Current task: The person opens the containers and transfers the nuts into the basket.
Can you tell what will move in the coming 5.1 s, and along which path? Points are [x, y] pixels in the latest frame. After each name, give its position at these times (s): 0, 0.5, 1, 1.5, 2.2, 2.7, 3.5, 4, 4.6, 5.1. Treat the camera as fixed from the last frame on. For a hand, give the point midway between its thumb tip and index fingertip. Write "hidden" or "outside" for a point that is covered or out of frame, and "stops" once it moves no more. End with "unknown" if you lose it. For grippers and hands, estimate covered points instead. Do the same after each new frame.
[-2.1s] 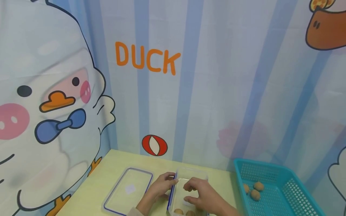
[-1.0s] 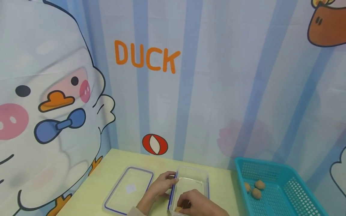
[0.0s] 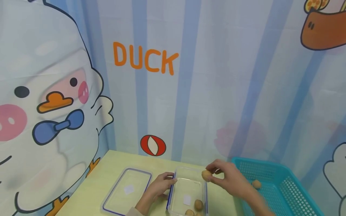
brown walnut: [207, 175] [236, 162] [247, 164] [249, 173] [242, 178] stops
brown walnut: [189, 213] [189, 213] [189, 213] [189, 213] [189, 213] [189, 213] [189, 213] hidden hidden [189, 198]
right hand: [202, 170] [229, 157] [241, 158] [242, 166] [245, 161] [215, 154] [184, 188] [182, 200] [181, 203] [184, 189]

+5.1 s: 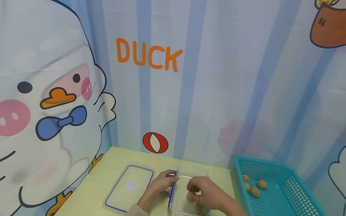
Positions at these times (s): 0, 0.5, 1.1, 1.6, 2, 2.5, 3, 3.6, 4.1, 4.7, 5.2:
brown walnut: [191, 196] [218, 172] [246, 161] [254, 170] [255, 174] [255, 181] stops
right hand: [186, 187] [212, 165] [238, 154] [246, 161] [246, 165] [250, 161] [226, 154] [197, 174] [194, 188] [196, 194] [197, 197]

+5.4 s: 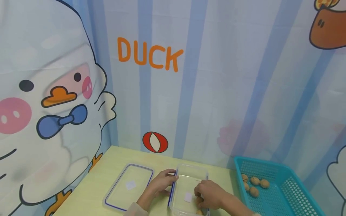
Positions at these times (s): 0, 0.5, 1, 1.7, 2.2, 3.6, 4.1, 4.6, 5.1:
brown walnut: [199, 200] [198, 199] [202, 179] [240, 162] [253, 163] [256, 178] stops
right hand: [197, 195] [195, 192] [197, 173] [233, 157] [245, 158] [247, 167] [233, 154] [203, 161] [190, 181]

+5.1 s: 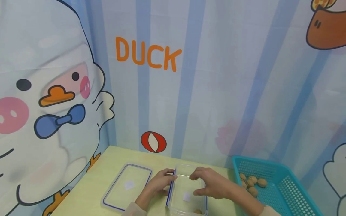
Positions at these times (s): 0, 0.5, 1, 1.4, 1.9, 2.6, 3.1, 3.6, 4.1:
brown walnut: [198, 212] [198, 212] [197, 210] [195, 202] [204, 180] [247, 164] [254, 170] [250, 183] [250, 187]
right hand: [189, 181] [192, 195] [194, 202] [190, 194] [199, 175] [240, 158] [246, 164] [241, 176] [242, 180]

